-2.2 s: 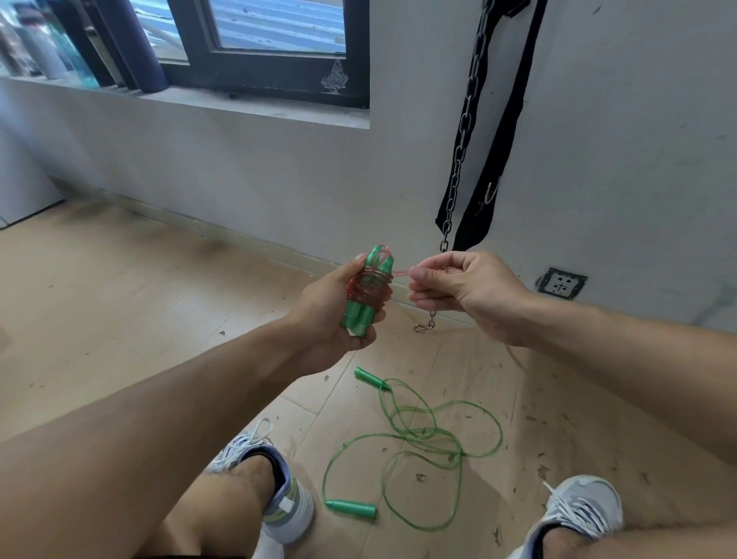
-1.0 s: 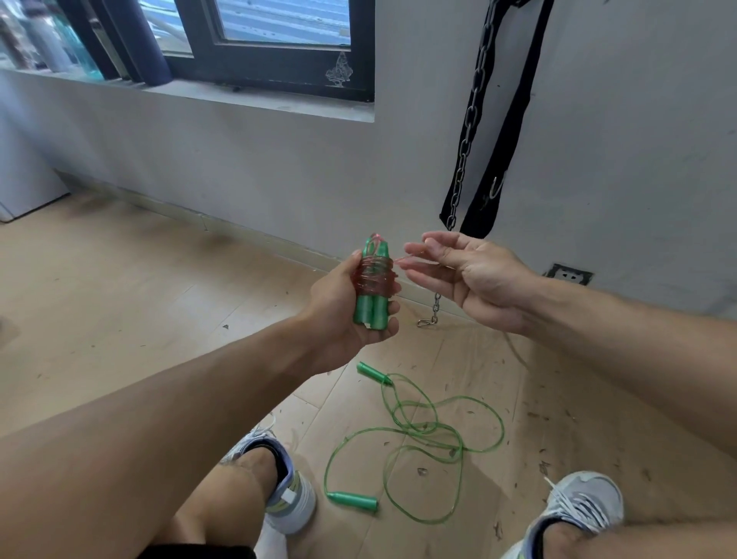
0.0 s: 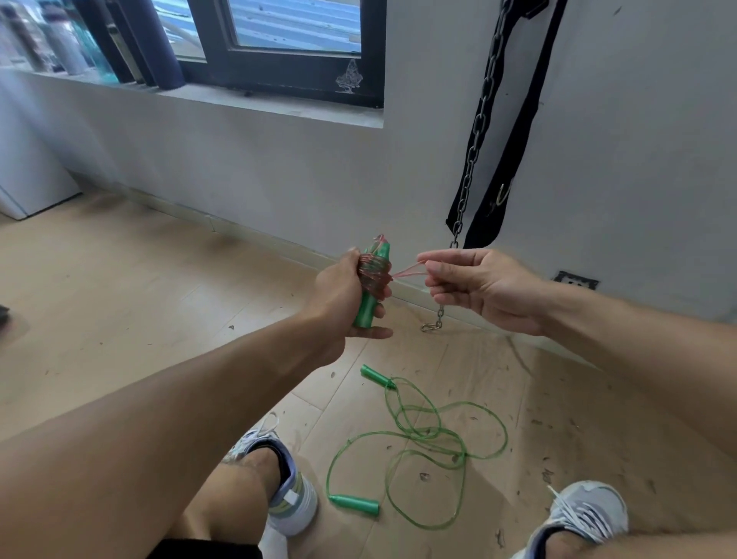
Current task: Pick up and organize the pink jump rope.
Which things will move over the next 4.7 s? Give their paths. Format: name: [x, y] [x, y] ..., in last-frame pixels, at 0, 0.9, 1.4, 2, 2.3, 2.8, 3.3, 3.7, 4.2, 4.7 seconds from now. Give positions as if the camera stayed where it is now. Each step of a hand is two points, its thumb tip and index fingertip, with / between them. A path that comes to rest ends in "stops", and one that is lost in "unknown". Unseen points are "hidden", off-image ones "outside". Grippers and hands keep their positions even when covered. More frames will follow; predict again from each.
pink jump rope with green handles: [373, 278] [404, 284] [401, 286] [398, 298] [393, 301] [398, 305] [399, 301] [397, 299] [390, 315] [387, 325]
left hand: [357, 249]/[390, 279] [392, 254]/[412, 281] [389, 253]/[410, 284] [404, 262]/[414, 288] [396, 266]/[415, 301] [403, 273]/[418, 306] [403, 270]/[414, 295] [401, 264]/[417, 294] [402, 284]/[402, 305] [396, 293]/[398, 325]
right hand: [435, 271]/[418, 265] [426, 275]/[413, 260] [423, 271]/[409, 257] [425, 273]/[411, 246] [423, 279]/[409, 233] [430, 275]/[417, 260] [431, 277]/[413, 252] [430, 269]/[428, 260] [418, 287]/[411, 279] [441, 252]/[432, 254]

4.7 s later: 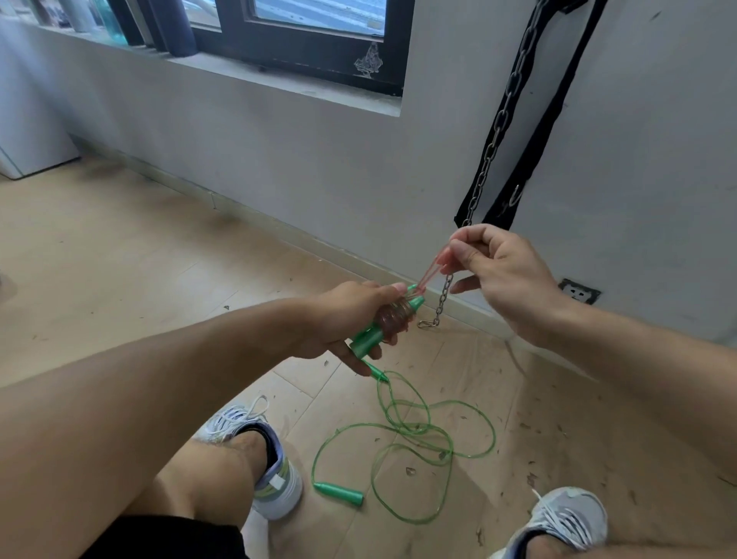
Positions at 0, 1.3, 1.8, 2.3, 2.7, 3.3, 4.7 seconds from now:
pink jump rope with green handles: [393, 317] [424, 327] [423, 334] [433, 319] [474, 264] [498, 216] hidden
left hand: [404, 285]/[403, 318] [412, 274]/[414, 275] [420, 279]/[423, 269] [426, 271]/[420, 258] [478, 208]/[475, 191] [510, 158]/[500, 148] unknown
right hand: [454, 247]/[445, 249] [423, 291]/[420, 285] [419, 309]/[425, 293] [436, 286]/[430, 278] [480, 223]/[477, 215] [517, 158]/[515, 165] unknown

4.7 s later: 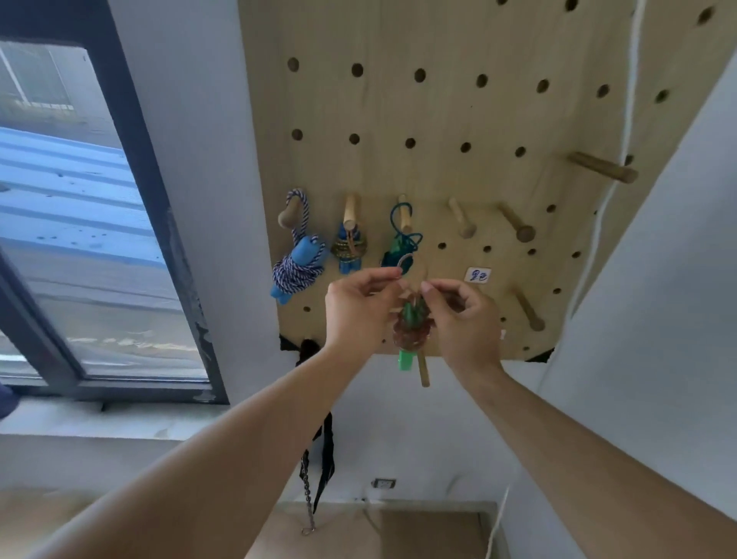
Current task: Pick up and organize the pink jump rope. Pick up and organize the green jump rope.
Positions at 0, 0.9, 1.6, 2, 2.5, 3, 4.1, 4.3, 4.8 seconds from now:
pink jump rope with green handles: [411, 327] [445, 266] [442, 261] [442, 261] hidden hidden hidden hidden hidden
left hand: [401, 284]/[400, 276] [447, 263]/[436, 239] [379, 349]/[393, 339] [315, 404]/[323, 396] outside outside outside outside outside
right hand: [425, 283]/[425, 286] [464, 230]/[462, 232] [439, 313]/[435, 305] [361, 388]/[356, 380] outside outside outside outside outside

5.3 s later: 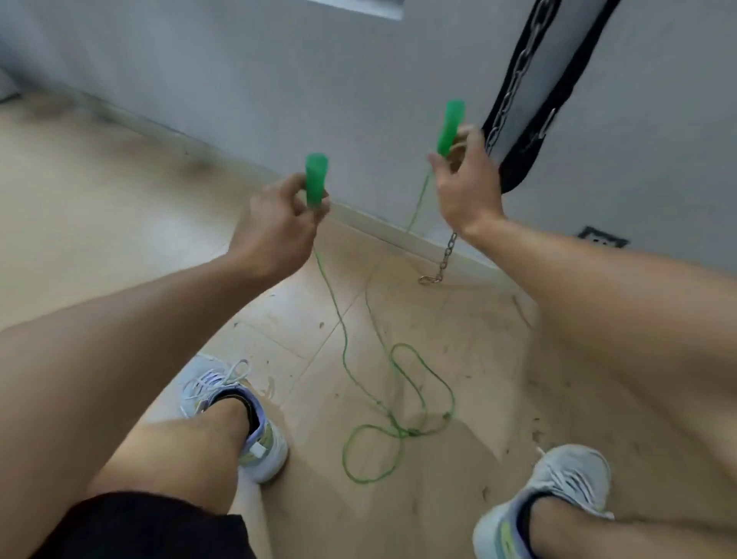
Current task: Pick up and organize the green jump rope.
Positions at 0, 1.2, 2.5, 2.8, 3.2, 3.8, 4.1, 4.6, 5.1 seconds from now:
green jump rope: [395, 403] [436, 378] [438, 380] [443, 376] [415, 244] [417, 296] [424, 316] [385, 245] [429, 272]
left hand: [329, 195]/[326, 199] [427, 297]/[425, 279] [420, 261]/[404, 289] [403, 229]/[394, 267] [422, 230]/[404, 261] [449, 302]/[394, 314] [444, 308]/[412, 326] [375, 216]/[367, 255] [433, 220]/[393, 279]
right hand: [432, 149]/[446, 148] [439, 307]/[438, 296] [468, 274]/[454, 272] [488, 261]/[463, 249] [420, 301]/[424, 298] [424, 298]/[427, 285] [448, 293]/[434, 282] [415, 292]/[406, 295] [453, 228]/[450, 239]

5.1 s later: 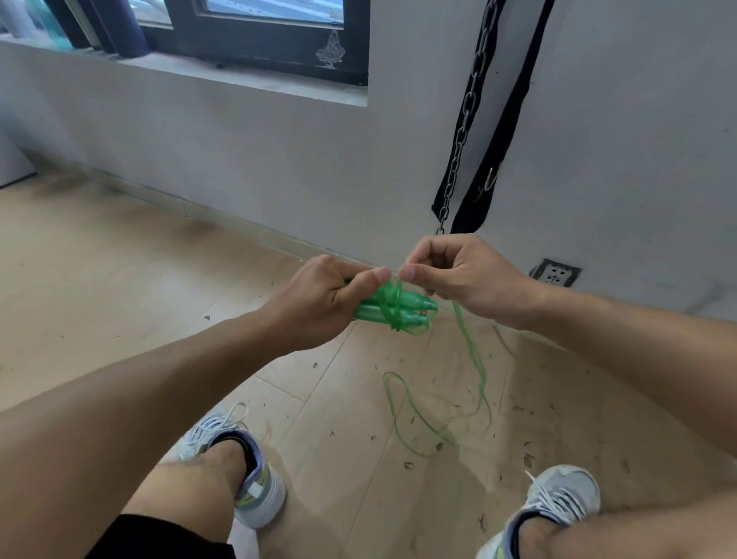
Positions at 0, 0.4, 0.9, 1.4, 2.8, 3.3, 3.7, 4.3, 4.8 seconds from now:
green jump rope: [395, 305] [373, 259] [369, 289] [393, 307] [389, 282] [357, 284] [388, 309] [367, 278] [385, 316]
left hand: [388, 264]/[362, 312] [342, 225]/[346, 283] [341, 256]/[333, 303] [377, 260]/[345, 308] [366, 242]/[356, 298] [334, 244]/[324, 294] [375, 262]/[344, 305] [338, 243]/[334, 295] [375, 269]/[343, 310]
right hand: [403, 269]/[406, 277] [384, 289]/[369, 302] [372, 324]/[380, 334] [394, 266]/[406, 277] [388, 278]/[381, 285] [365, 298]/[379, 325] [388, 264]/[395, 279] [355, 314]/[339, 325] [375, 273]/[394, 287]

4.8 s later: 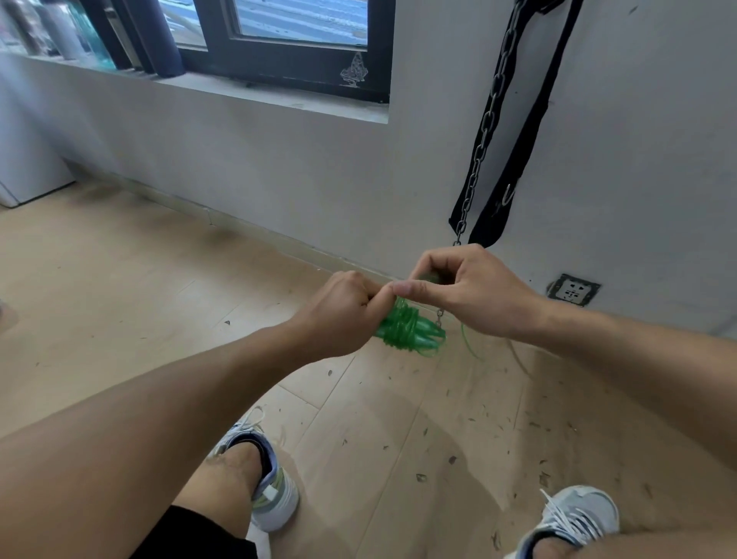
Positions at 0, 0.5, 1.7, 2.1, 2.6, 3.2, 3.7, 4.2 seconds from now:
green jump rope: [403, 326] [387, 285] [409, 281] [379, 288] [405, 315] [405, 320] [387, 291] [376, 281]
left hand: [394, 281]/[363, 320] [363, 250]/[356, 303] [404, 252]/[387, 297] [384, 263]/[359, 296] [419, 318]/[381, 326] [426, 329]/[387, 335] [395, 278]/[374, 308] [384, 260]/[369, 287]
right hand: [394, 285]/[412, 299] [384, 310]/[370, 325] [402, 295]/[395, 322] [380, 328]/[368, 353] [416, 290]/[423, 300] [413, 288]/[413, 296] [416, 285]/[403, 290] [413, 296]/[399, 298]

